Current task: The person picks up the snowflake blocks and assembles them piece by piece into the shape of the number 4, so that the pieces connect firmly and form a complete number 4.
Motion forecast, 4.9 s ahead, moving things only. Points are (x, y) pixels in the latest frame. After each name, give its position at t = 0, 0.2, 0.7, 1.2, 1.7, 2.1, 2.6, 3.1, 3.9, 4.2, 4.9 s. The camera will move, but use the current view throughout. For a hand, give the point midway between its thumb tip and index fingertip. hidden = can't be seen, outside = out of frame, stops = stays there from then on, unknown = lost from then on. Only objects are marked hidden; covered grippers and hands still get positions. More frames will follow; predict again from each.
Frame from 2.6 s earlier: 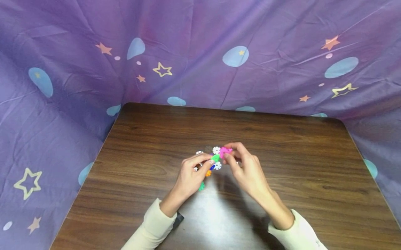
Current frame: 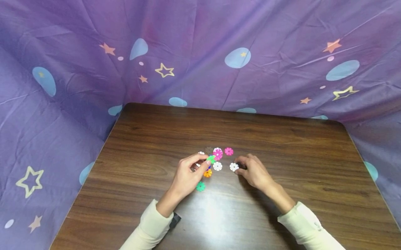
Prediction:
multicolored snowflake block assembly: (211, 159) (211, 160) (211, 159) (209, 160) (210, 161) (210, 160) (211, 162) (210, 162) (212, 166) (210, 165) (209, 148)
white snowflake block: (234, 167) (235, 167) (233, 167) (233, 154) (231, 153) (229, 152) (225, 153) (223, 154) (223, 161) (225, 162) (220, 156)
left hand: (216, 160) (216, 160) (215, 160) (215, 161) (216, 162) (217, 162) (218, 163) (217, 163) (217, 167) (211, 157) (205, 155)
right hand: (240, 166) (241, 167) (239, 165) (240, 152) (239, 151) (237, 151) (233, 152) (231, 154) stops

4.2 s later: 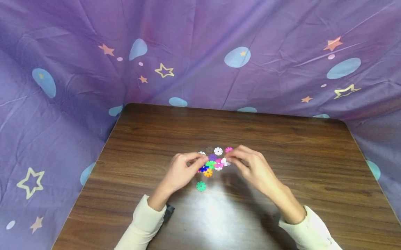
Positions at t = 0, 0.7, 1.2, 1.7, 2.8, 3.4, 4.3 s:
multicolored snowflake block assembly: (211, 165) (209, 147) (201, 147) (199, 148) (197, 149) (198, 149) (201, 149)
white snowflake block: (225, 162) (220, 156) (212, 157) stops
white snowflake block: (218, 166) (218, 166) (218, 166) (218, 166) (218, 167) (219, 161) (225, 151)
right hand: (232, 159) (230, 157) (225, 156) (231, 159) (223, 168) (225, 160) (230, 150)

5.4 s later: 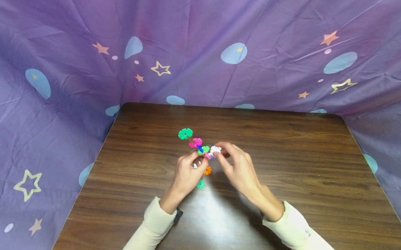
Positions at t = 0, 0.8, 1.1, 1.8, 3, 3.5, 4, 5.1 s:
multicolored snowflake block assembly: (204, 150) (201, 150) (202, 150) (199, 146) stops
white snowflake block: (216, 150) (207, 151) (210, 151) (209, 147) stops
green snowflake block: (200, 184) (200, 184) (200, 184) (200, 184) (200, 184) (200, 184) (201, 184) (213, 164)
right hand: (220, 149) (215, 147) (215, 149) (224, 146) (215, 179) (208, 179) (207, 183) (219, 162)

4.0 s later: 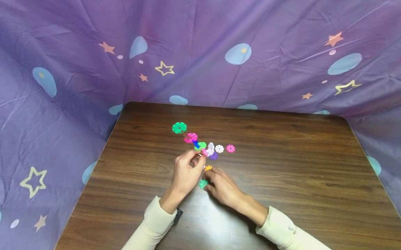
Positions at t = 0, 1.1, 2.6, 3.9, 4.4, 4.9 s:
green snowflake block: (204, 184) (217, 164) (219, 145) (214, 147) (215, 145) (214, 144)
right hand: (210, 183) (221, 162) (227, 143) (223, 145) (224, 142) (231, 151)

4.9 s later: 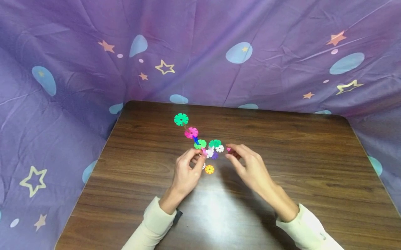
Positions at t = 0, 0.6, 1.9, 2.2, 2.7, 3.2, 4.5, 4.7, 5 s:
orange snowflake block: (209, 169) (209, 169) (209, 169) (209, 169) (210, 169) (212, 171) (221, 161) (224, 159) (227, 155)
right hand: (231, 151) (228, 162) (219, 167) (216, 165) (215, 168) (219, 172) (227, 159) (230, 159) (233, 156)

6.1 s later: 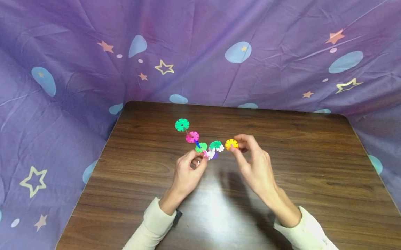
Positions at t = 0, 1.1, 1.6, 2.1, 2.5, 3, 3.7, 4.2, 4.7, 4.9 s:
multicolored snowflake block assembly: (201, 147) (205, 150) (205, 149) (205, 149) (204, 149) (204, 145) (197, 150) (196, 152) stops
green snowflake block: (216, 145) (218, 148) (217, 148) (217, 147) (217, 147) (216, 146) (210, 147) (209, 149) stops
orange snowflake block: (231, 144) (226, 141) (224, 141) (223, 140) (223, 139) (223, 140) (214, 141) stops
right hand: (238, 144) (231, 139) (230, 139) (228, 140) (228, 138) (227, 139) (237, 138) (242, 143) (242, 149) (242, 149)

